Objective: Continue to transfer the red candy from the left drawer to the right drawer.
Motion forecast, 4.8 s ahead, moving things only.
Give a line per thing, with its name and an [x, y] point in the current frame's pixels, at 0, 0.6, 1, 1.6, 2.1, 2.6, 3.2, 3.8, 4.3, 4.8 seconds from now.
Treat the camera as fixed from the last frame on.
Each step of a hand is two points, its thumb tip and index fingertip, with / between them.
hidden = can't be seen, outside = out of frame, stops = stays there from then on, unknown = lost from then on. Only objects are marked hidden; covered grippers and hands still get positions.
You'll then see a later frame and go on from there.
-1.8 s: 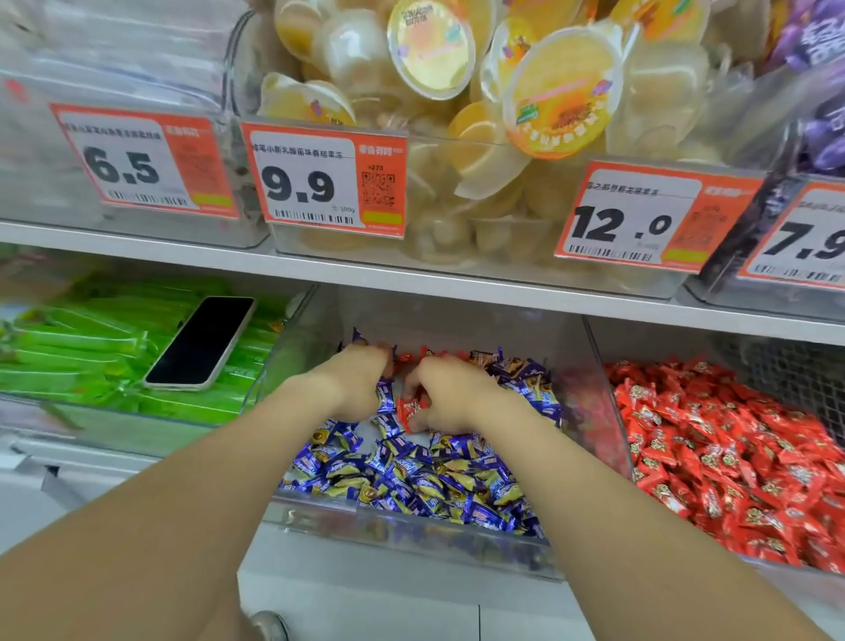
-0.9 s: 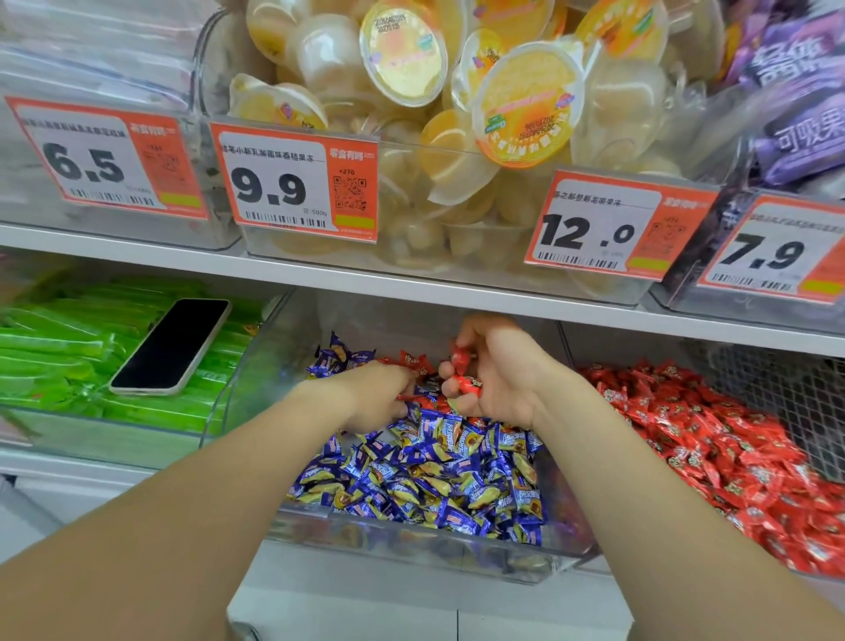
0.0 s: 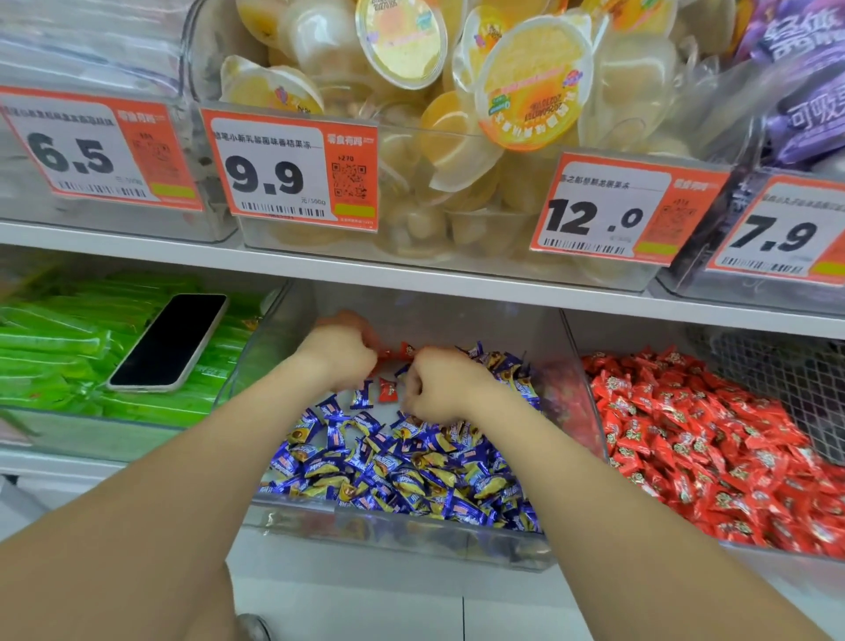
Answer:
handful of red wrapped candies: hidden hidden hidden [471, 386] [669, 413] hidden hidden hidden hidden hidden
handful of red wrapped candies: [379, 382] [380, 378] [380, 376] [427, 368] [615, 393] hidden hidden hidden hidden hidden
left hand: [367, 354]/[374, 359] [377, 390]/[369, 372] [377, 390]/[383, 376] [450, 372]/[443, 378] [636, 405]/[629, 395] [700, 393]/[685, 397] [381, 406]/[369, 385] [382, 417]/[400, 389] [413, 387]/[392, 405] [408, 430]/[424, 409]
right hand: [417, 396]/[425, 407] [422, 365]/[405, 344] [405, 379]/[401, 383] [460, 321]/[469, 401] [638, 417]/[645, 393] [733, 392]/[698, 394] [529, 471]/[522, 473] [486, 414]/[464, 401] [499, 413]/[482, 410] [473, 411]/[468, 401]

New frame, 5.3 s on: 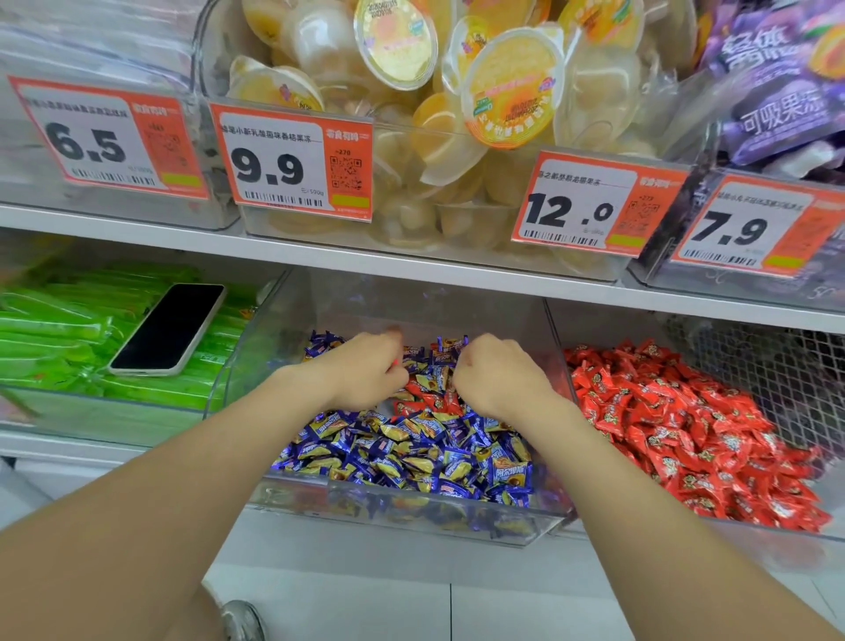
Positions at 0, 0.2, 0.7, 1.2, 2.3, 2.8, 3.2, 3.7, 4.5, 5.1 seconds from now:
handful of red wrapped candies: [395, 363] [395, 375] [397, 402] [390, 405] [395, 397] [388, 399] [396, 365] [400, 359] [686, 392] hidden
handful of red wrapped candies: [448, 381] [447, 376] [444, 362] hidden [463, 413] [473, 448] [476, 375] [450, 405] hidden hidden
left hand: [398, 371]/[392, 373] [399, 368]/[382, 389] [394, 409]/[410, 412] [380, 411]/[381, 421] [385, 413]/[424, 382] [387, 409]/[393, 400] [398, 358]/[403, 379] [409, 351]/[414, 355] [664, 390]/[671, 374] [552, 376]/[562, 373]
right hand: [468, 368]/[472, 389] [420, 394]/[457, 382] [436, 372]/[462, 385] [472, 388]/[467, 405] [434, 444]/[468, 447] [455, 492]/[490, 478] [462, 368]/[498, 393] [453, 416]/[456, 394] [625, 431]/[609, 403] [640, 393]/[610, 370]

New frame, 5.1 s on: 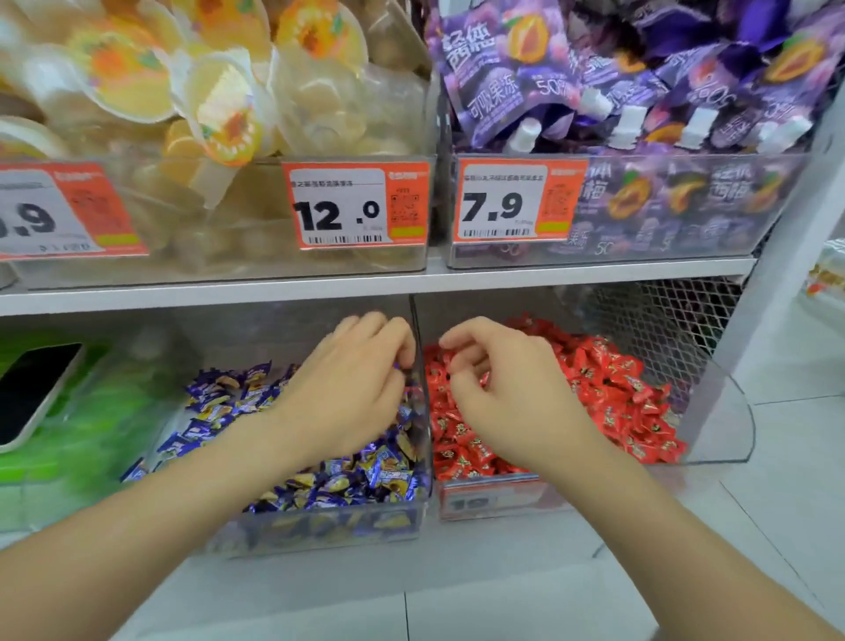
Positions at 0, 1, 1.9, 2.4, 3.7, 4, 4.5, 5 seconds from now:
few red wrapped candies: hidden hidden [333, 370] [326, 375] hidden hidden hidden [308, 435]
few red wrapped candies: hidden hidden [275, 370] [275, 370] [281, 369] [288, 371] [280, 398] [297, 387]
left hand: [387, 370]/[403, 365] [251, 401]/[289, 374] [282, 436]/[310, 403] [288, 439]/[304, 424] [273, 358]/[267, 349] [268, 374]/[290, 352] [277, 404]/[275, 396] [293, 365]/[272, 396]
right hand: [467, 370]/[439, 353] [342, 408]/[340, 406] [335, 377]/[339, 375] [323, 380]/[321, 384] [342, 393]/[344, 396] [358, 428]/[356, 409] [378, 422]/[366, 408] [298, 415]/[303, 414]

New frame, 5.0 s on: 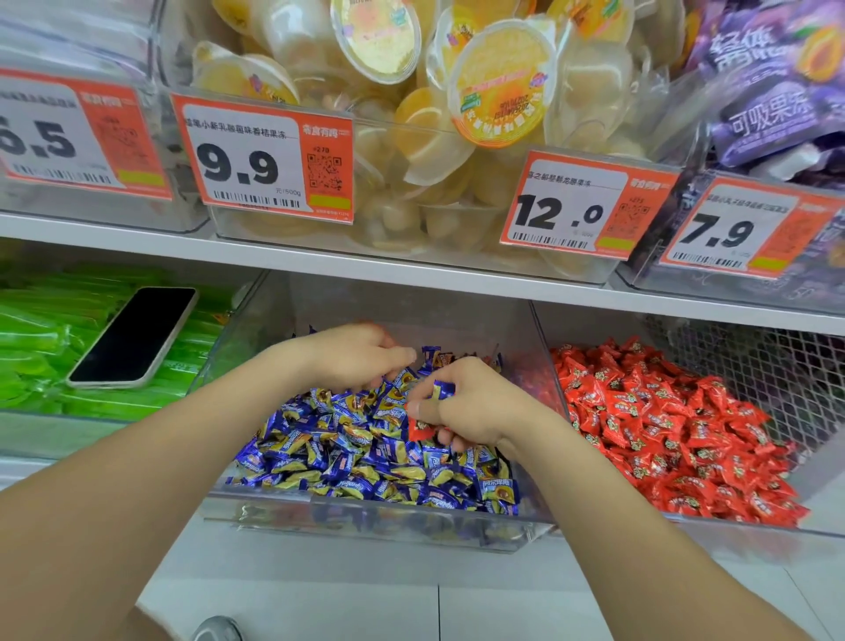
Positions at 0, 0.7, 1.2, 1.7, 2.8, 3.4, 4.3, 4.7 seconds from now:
few red wrapped candies: [421, 426] [570, 378] hidden hidden hidden hidden hidden hidden
few red wrapped candies: [412, 374] [489, 367] [673, 402] hidden hidden hidden hidden hidden
left hand: [412, 351]/[388, 379] [498, 369]/[511, 358] [669, 419]/[691, 395] [484, 394]/[490, 391] [426, 372]/[463, 374] [412, 345]/[404, 350] [441, 458]/[414, 437] [329, 508]/[378, 409]
right hand: [415, 403]/[416, 402] [575, 345]/[556, 353] [694, 388]/[665, 366] [481, 467]/[480, 450] [480, 445]/[475, 433] [434, 371]/[437, 357] [554, 404]/[526, 385] [382, 496]/[356, 456]

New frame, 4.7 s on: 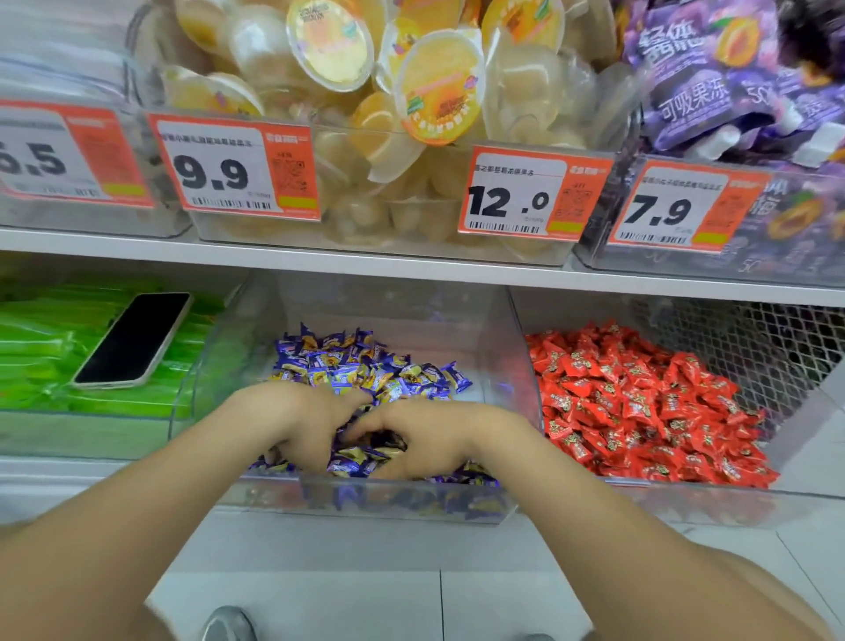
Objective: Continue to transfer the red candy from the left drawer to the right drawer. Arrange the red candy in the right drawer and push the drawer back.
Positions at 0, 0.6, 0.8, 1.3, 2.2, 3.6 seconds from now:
clear drawer of blue candies: [363, 390] [363, 390] [363, 390] [357, 422] [384, 375] [406, 378]
clear drawer of red candies: [647, 410] [647, 410] [647, 410] [647, 410] [647, 410] [640, 389]
left hand: [320, 490]/[366, 398] [311, 441]/[324, 429] [353, 444]/[388, 453] [284, 493]/[319, 467] [394, 443]/[393, 395] [611, 443]/[568, 412]
right hand: [369, 477]/[345, 442] [440, 413]/[399, 418] [466, 456]/[443, 486] [402, 498]/[418, 478] [441, 399]/[428, 396] [679, 387]/[659, 378]

